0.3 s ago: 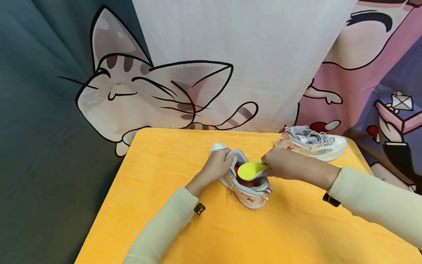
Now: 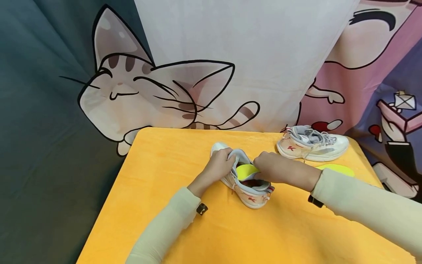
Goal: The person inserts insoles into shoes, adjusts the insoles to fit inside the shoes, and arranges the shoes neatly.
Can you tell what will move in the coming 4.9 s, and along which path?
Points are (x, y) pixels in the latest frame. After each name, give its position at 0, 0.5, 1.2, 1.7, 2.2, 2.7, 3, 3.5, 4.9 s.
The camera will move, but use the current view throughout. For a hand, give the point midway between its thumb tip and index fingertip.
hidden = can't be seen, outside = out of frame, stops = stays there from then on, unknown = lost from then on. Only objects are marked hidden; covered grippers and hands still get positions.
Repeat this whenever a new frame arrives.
neon yellow insole: (248, 172) (243, 170) (247, 173) (256, 176) (255, 175) (253, 175) (251, 174) (249, 174) (248, 176)
right hand: (257, 177) (249, 176) (249, 175) (264, 179) (265, 184) (265, 186) (268, 185) (263, 182) (258, 187)

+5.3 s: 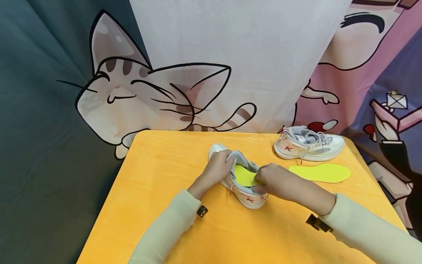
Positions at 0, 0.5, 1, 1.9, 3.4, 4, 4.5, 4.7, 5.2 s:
right hand: (256, 190) (253, 186) (248, 182) (240, 180) (252, 181) (251, 180) (254, 179) stops

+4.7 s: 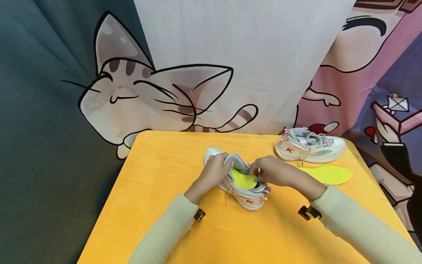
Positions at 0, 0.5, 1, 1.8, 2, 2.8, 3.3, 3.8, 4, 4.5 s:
neon yellow insole: (243, 180) (244, 180) (244, 180) (243, 180) (243, 180) (236, 175) (235, 174) (243, 181) stops
right hand: (254, 180) (253, 177) (254, 174) (248, 168) (245, 178) (241, 196) (237, 191) (248, 169) (250, 169) (249, 177)

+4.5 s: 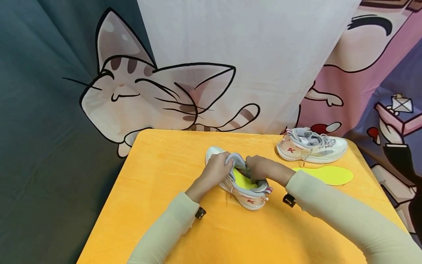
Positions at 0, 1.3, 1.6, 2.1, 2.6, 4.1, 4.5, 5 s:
neon yellow insole: (243, 180) (243, 181) (244, 182) (243, 183) (245, 185) (237, 177) stops
right hand: (250, 176) (248, 178) (240, 178) (237, 181) (240, 182) (236, 188) (237, 191) (238, 197)

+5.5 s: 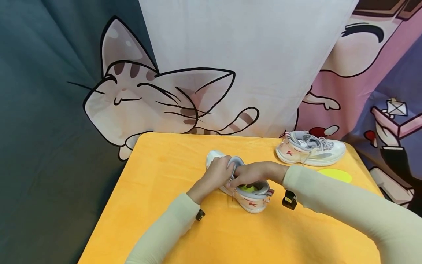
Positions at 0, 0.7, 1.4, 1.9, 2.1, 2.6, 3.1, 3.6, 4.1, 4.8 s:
white sneaker: (240, 185) (240, 185) (240, 185) (239, 183) (239, 183) (239, 183) (240, 183) (235, 175) (233, 175) (225, 166)
neon yellow insole: (248, 188) (248, 188) (244, 184) (244, 184) (244, 184) (244, 183) (243, 183) (236, 175) (234, 176) (225, 165)
left hand: (233, 167) (232, 168) (231, 169) (227, 181) (227, 182) (233, 182) (232, 180) (226, 165) (224, 169) (215, 159)
right hand: (232, 188) (234, 189) (244, 177) (252, 167) (250, 169) (250, 176) (250, 179) (246, 178) (242, 178) (231, 166)

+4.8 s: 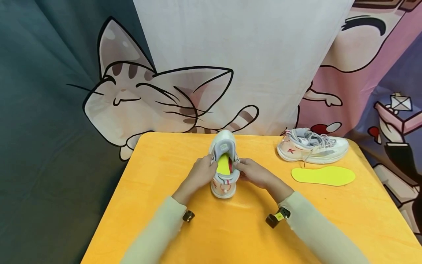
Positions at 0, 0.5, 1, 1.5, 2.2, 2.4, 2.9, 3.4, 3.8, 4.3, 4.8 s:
white sneaker: (224, 165) (215, 159) (212, 158) stops
neon yellow insole: (224, 164) (214, 158) (211, 157) stops
left hand: (215, 158) (207, 152) (205, 151) (203, 152) (203, 152) (203, 151) (205, 143) (213, 149) (223, 160) (239, 174) (251, 187)
right hand: (231, 165) (221, 158) (218, 157) (218, 156) (219, 155) (219, 155) (235, 153) (255, 158) (272, 161) (291, 161) (308, 154)

